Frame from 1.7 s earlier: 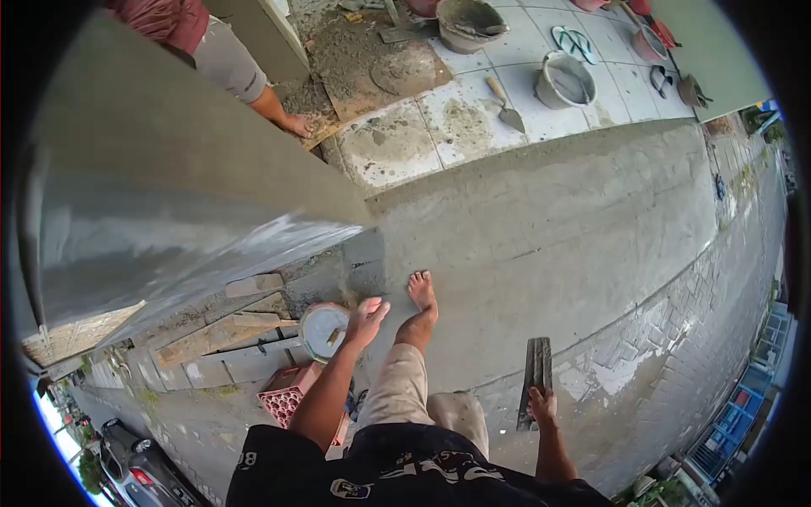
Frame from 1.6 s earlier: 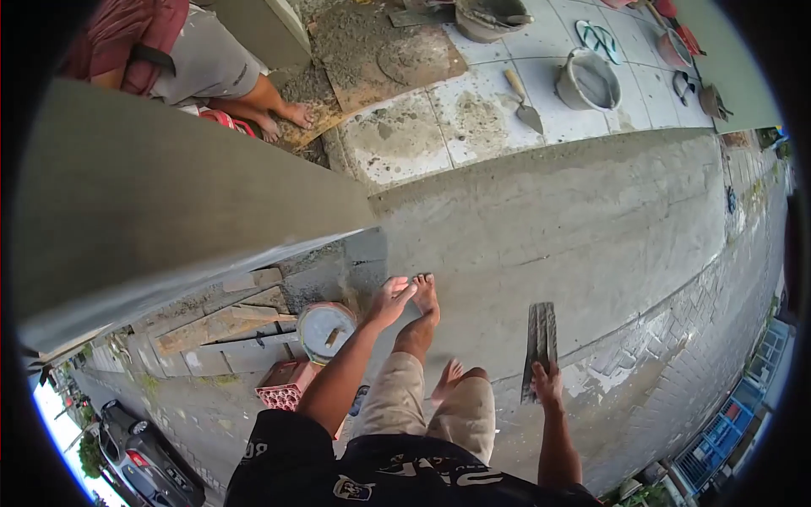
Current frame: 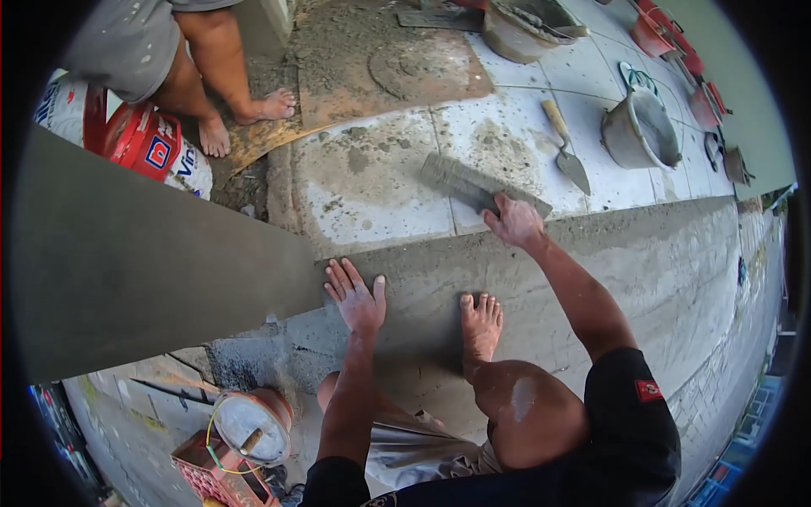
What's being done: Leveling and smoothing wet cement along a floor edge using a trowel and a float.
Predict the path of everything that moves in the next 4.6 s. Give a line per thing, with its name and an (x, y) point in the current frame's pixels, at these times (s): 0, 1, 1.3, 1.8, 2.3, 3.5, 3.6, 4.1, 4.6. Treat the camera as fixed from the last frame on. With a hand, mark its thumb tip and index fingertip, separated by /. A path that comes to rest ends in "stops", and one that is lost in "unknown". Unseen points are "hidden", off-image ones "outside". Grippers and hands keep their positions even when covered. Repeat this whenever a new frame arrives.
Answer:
long rectangular plastering float: (482, 190) (758, 234) (747, 242) (428, 260) (446, 209) (403, 286) (408, 281) (382, 307) (394, 307)
left hand: (380, 279)/(344, 261) (377, 273)/(337, 258) (399, 269)/(354, 254) (390, 284)/(366, 262) (389, 291)/(350, 276) (357, 257)/(331, 240) (362, 250)/(341, 230) (347, 311)/(328, 310) (363, 310)/(334, 309)
right hand: (485, 223)/(501, 215) (737, 212)/(735, 225) (740, 246)/(740, 258) (447, 288)/(460, 275) (444, 239)/(462, 230) (415, 275)/(420, 282) (420, 270)/(425, 279) (388, 302)/(400, 307) (398, 298)/(413, 302)

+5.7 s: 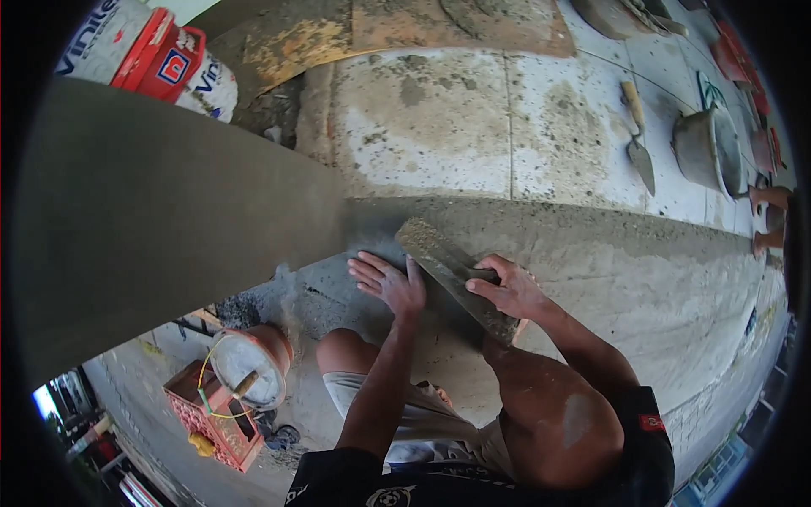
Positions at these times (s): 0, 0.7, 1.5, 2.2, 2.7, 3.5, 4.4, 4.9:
long rectangular plastering float: (456, 276) (439, 270) (511, 268) (540, 273) (576, 274) (574, 258) (601, 223) (611, 258)
right hand: (470, 284)/(483, 271) (444, 271)/(456, 272) (521, 276)/(531, 270) (546, 282)/(555, 277) (578, 284)/(586, 280) (571, 283)/(582, 274) (581, 237)/(594, 237) (607, 279)/(618, 279)

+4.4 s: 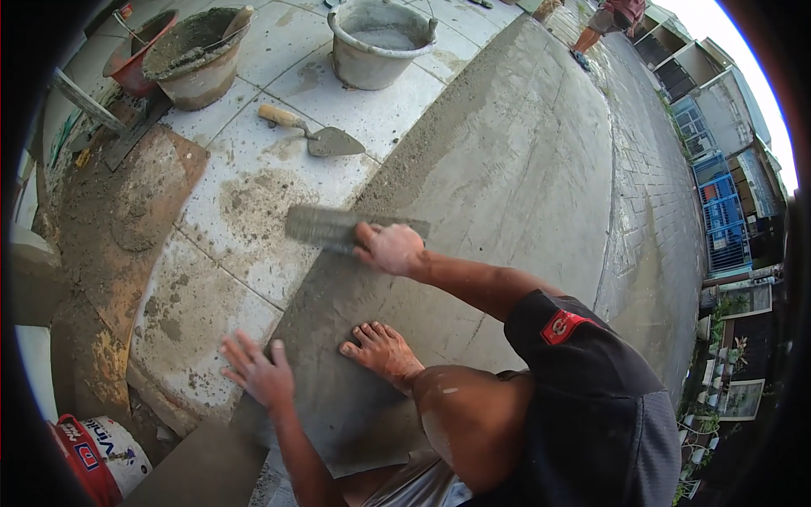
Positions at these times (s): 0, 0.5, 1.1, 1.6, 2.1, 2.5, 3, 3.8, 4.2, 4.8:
long rectangular plastering float: (352, 231) (400, 227) (356, 278) (304, 339) (256, 378) (254, 354) (304, 301) (325, 285) (341, 290) (344, 262)
left hand: (275, 347)/(235, 335) (283, 354)/(240, 356) (255, 357)/(225, 384) (305, 393)/(264, 404) (311, 396)/(280, 422) (313, 393)/(281, 418) unknown
right hand: (352, 262)/(363, 243) (415, 244)/(425, 228) (381, 283)/(379, 260) (321, 329)/(323, 311) (253, 370)/(253, 349) (257, 349)/(258, 330) (300, 290)/(308, 285) (343, 294)/(340, 265) (351, 297)/(353, 266) (371, 341)/(365, 319)

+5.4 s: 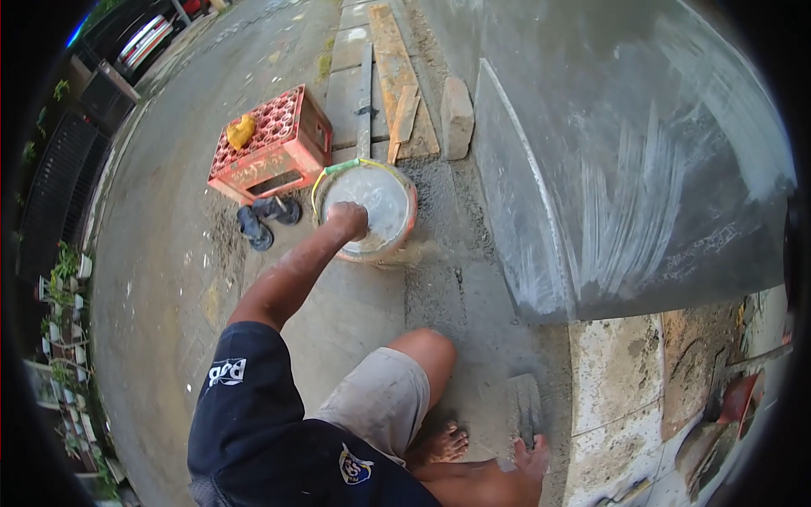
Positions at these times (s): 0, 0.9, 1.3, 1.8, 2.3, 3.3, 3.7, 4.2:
long rectangular plastering float: (525, 421) (539, 397) (543, 398) (546, 401) (545, 399) stops
square-tipped trowel with wooden handle: (360, 233) (360, 229) (364, 231) (364, 229) (342, 237) (354, 235) (370, 218) (361, 213)
left hand: (362, 232)/(354, 223) (366, 223)/(364, 234) (362, 223)/(360, 229) (345, 215)/(327, 220) (326, 225)/(310, 216) (355, 208)/(352, 222) (372, 205)/(370, 210) (360, 216)/(359, 222)
right hand: (515, 445)/(530, 447) (532, 424)/(538, 413) (539, 417)/(557, 413) stops

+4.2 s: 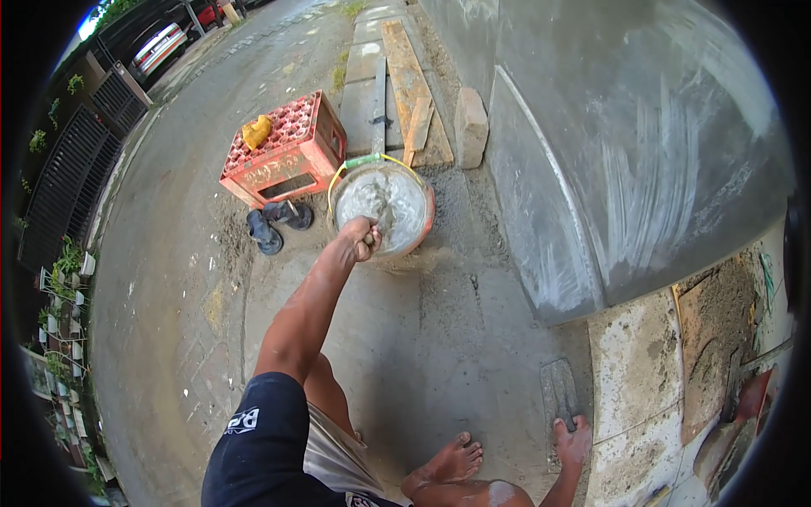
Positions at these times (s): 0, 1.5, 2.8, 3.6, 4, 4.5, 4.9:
long rectangular plastering float: (559, 406) (564, 411) (563, 410) (543, 456) (532, 476) (541, 463) (514, 426)
square-tipped trowel with wooden handle: (376, 215) (376, 214) (371, 212) (466, 341) (522, 409) (526, 401) (507, 418)
left hand: (375, 219)/(374, 225) (385, 233)/(384, 239) (374, 250)/(366, 251) (419, 377)/(421, 362) (465, 412)/(483, 396) (474, 425)/(487, 404) (470, 447)/(480, 431)
right hand: (558, 423)/(575, 422) (560, 428)/(577, 427) (560, 424)/(581, 423) (535, 468)/(534, 479) (513, 490)/(514, 496) (514, 477)/(517, 480) (487, 448)/(508, 456)

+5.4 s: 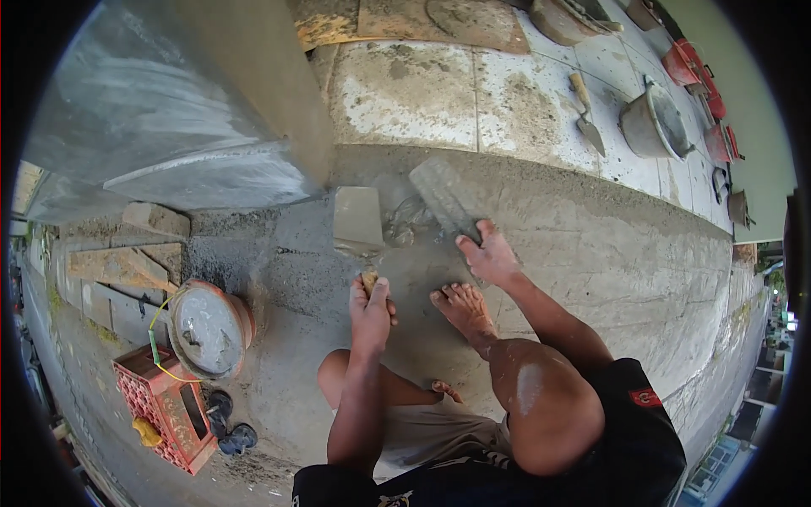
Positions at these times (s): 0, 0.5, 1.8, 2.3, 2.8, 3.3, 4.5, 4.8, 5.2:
long rectangular plastering float: (454, 208) (472, 222) (458, 237) (473, 213) (435, 206) (406, 169) (455, 233) (402, 183) (453, 159)
square-tipped trowel with wooden handle: (360, 232) (369, 225) (361, 220) (347, 239) (344, 245) (363, 241) (350, 242) (336, 242) (340, 248)
left hand: (382, 281)/(378, 283) (381, 280)/(375, 283) (382, 279)/(372, 276) (372, 297)/(359, 291) (373, 307)/(356, 298) (386, 302)/(363, 291) (377, 304)/(360, 294) (366, 303)/(349, 292) (371, 311)/(354, 303)
right hand: (463, 241)/(473, 242) (473, 233)/(486, 232) (474, 261)/(490, 254) (478, 218)/(493, 223) (447, 206)/(457, 193) (420, 180)/(422, 164) (476, 251)/(481, 234) (416, 198)/(422, 184) (469, 167)/(475, 157)

